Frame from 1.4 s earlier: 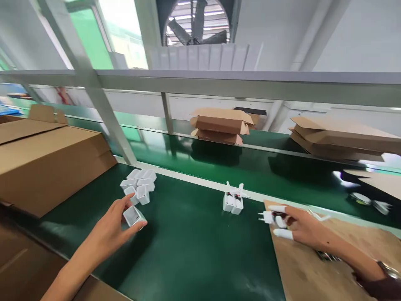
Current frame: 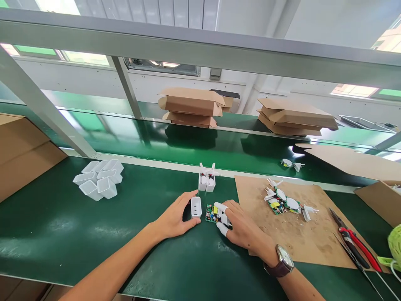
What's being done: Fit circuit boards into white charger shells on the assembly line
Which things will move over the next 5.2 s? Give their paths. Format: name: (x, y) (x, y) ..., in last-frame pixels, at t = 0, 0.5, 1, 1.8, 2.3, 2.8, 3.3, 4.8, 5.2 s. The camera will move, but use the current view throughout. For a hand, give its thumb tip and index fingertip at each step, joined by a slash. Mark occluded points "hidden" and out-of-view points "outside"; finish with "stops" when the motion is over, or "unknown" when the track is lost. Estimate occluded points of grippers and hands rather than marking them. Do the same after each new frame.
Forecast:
green circuit board with plug: (213, 213) (203, 209) (204, 208) (206, 208) (206, 208) (207, 214) (197, 206) (200, 204) (203, 203)
green circuit board with plug: (287, 163) (287, 163) (287, 163) (287, 163) (287, 163) (287, 163) (246, 157) (251, 200) (251, 200)
left hand: (196, 219)/(198, 191) (193, 212)/(193, 189) (194, 214)/(197, 194) (198, 216)/(199, 195) (198, 216)/(199, 194) (199, 222)/(203, 200) (191, 211)/(201, 198) (201, 223)/(194, 187) (192, 207)/(193, 200)
right hand: (223, 221)/(215, 212) (217, 217)/(208, 202) (216, 219)/(208, 203) (216, 218)/(210, 203) (216, 219)/(209, 203) (209, 227)/(206, 209) (243, 163)/(245, 158) (205, 216)/(200, 216) (204, 215)/(197, 210)

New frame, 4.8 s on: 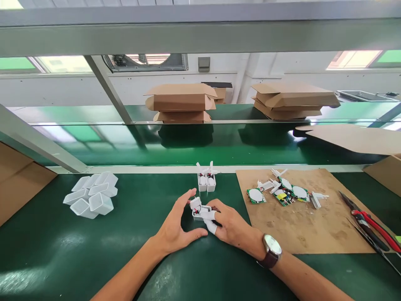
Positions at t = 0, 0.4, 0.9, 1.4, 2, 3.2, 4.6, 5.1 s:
white charger shell: (202, 214) (204, 213) (203, 213) (202, 218) (187, 204) (195, 184) stops
green circuit board with plug: (200, 211) (203, 210) (202, 212) (204, 210) (185, 202) (195, 180) stops
green circuit board with plug: (255, 196) (255, 196) (255, 196) (255, 196) (255, 196) (255, 196) (208, 218) (210, 221)
white charger shell: (101, 204) (101, 204) (101, 204) (101, 204) (101, 204) (168, 208) (192, 212) (191, 210)
left hand: (204, 231)/(191, 193) (193, 214)/(192, 207) (196, 215)/(190, 198) (205, 230)/(194, 202) (189, 206)/(180, 185) (166, 213)/(164, 216) (196, 222)/(193, 198) (190, 218)/(190, 194)
right hand: (209, 221)/(203, 222) (207, 221)/(199, 217) (207, 220)/(200, 206) (206, 212)/(199, 207) (206, 226)/(195, 212) (205, 229)/(198, 223) (209, 230)/(206, 211) (223, 228)/(212, 220)

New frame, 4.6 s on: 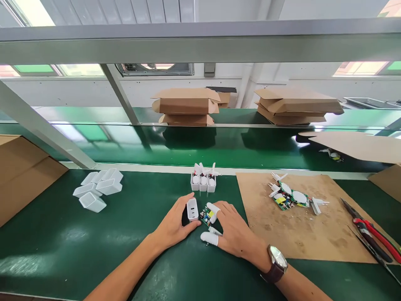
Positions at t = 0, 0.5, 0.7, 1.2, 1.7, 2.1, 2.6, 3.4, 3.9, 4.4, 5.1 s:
green circuit board with plug: (207, 216) (209, 219) (209, 219) (211, 207) (207, 212) (207, 212) (208, 214) (200, 212) (201, 216) (200, 218) (206, 208)
white charger shell: (192, 210) (191, 207) (188, 205) (195, 207) (196, 212) (197, 213) (199, 214) (202, 214) (203, 217) (202, 220) (201, 215)
left hand: (195, 219)/(193, 196) (190, 215)/(191, 192) (192, 212)/(186, 190) (194, 215)/(195, 195) (194, 217)/(199, 199) (195, 217)/(201, 200) (198, 220)/(203, 201) (198, 227)/(190, 191) (191, 215)/(195, 210) (190, 212)/(194, 209) (202, 223)/(197, 201)
right hand: (207, 227)/(206, 209) (222, 226)/(211, 218) (225, 228)/(211, 218) (225, 215)/(215, 203) (224, 224)/(208, 211) (224, 224)/(208, 208) (218, 224)/(206, 204) (214, 220)/(204, 215) (208, 223)/(200, 217) (205, 228)/(199, 218) (202, 219)/(200, 202)

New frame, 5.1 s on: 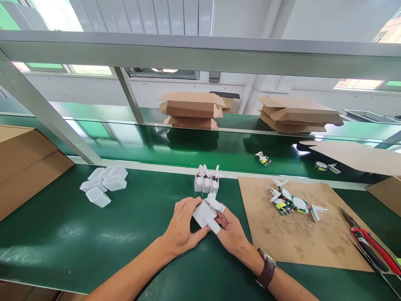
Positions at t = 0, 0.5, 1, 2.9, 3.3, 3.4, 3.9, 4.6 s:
green circuit board with plug: (209, 208) (187, 179) (191, 179) stops
white charger shell: (204, 215) (188, 183) stops
white charger shell: (98, 197) (98, 197) hidden hidden hidden (199, 213) stops
green circuit board with plug: (321, 166) (321, 166) (321, 166) (321, 166) (275, 156) (273, 159) (259, 162) (204, 220)
left hand: (204, 223)/(201, 200) (189, 184)/(181, 168) (130, 192)/(125, 183) unknown
right hand: (206, 218)/(204, 202) (210, 230)/(202, 216) (210, 235)/(198, 227) unknown

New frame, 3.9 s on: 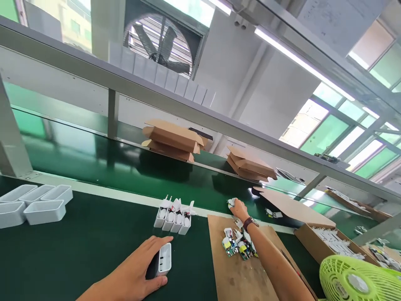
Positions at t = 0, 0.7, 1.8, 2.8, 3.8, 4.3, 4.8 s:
white charger shell: (164, 259) (163, 260) (165, 261) (166, 264) (168, 265) (173, 263) (172, 260)
green circuit board with plug: (232, 203) (189, 263) (208, 251) (189, 258) (173, 260) (176, 257) (175, 255)
left hand: (159, 276)/(168, 238) (160, 278)/(171, 240) (163, 276)/(170, 246) (163, 268)/(178, 239) (161, 276)/(173, 237) (163, 262)/(166, 246) (163, 262)/(160, 258)
right hand: (223, 199)/(226, 195) (189, 259)/(185, 243) (194, 270)/(200, 246) (187, 277)/(185, 256) (180, 275)/(170, 266) (178, 273)/(173, 261) (176, 272)/(170, 260)

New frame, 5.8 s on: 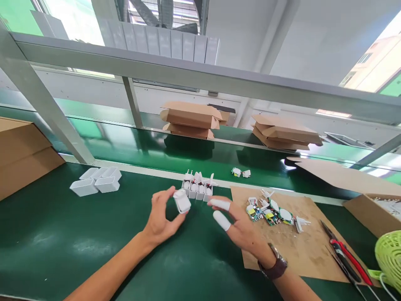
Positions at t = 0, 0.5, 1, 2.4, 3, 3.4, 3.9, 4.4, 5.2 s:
white charger shell: (182, 201) (179, 188) stops
green circuit board with plug: (181, 198) (180, 184) stops
green circuit board with plug: (237, 172) (229, 173) hidden (228, 214) (224, 208) (225, 215) (222, 215) (218, 216) (216, 216)
white charger shell: (107, 185) (107, 185) (107, 185) (192, 216) (188, 220) (192, 220) (194, 223) (194, 223) (195, 226)
left hand: (181, 208)/(173, 187) (173, 194)/(172, 177) (159, 187)/(158, 174) (195, 227)/(195, 198) (197, 232)/(197, 199) (197, 226)/(202, 201) (197, 225)/(204, 204) (198, 225)/(205, 204) (202, 229)/(208, 209)
right hand: (218, 211)/(210, 200) (234, 176)/(230, 173) unknown

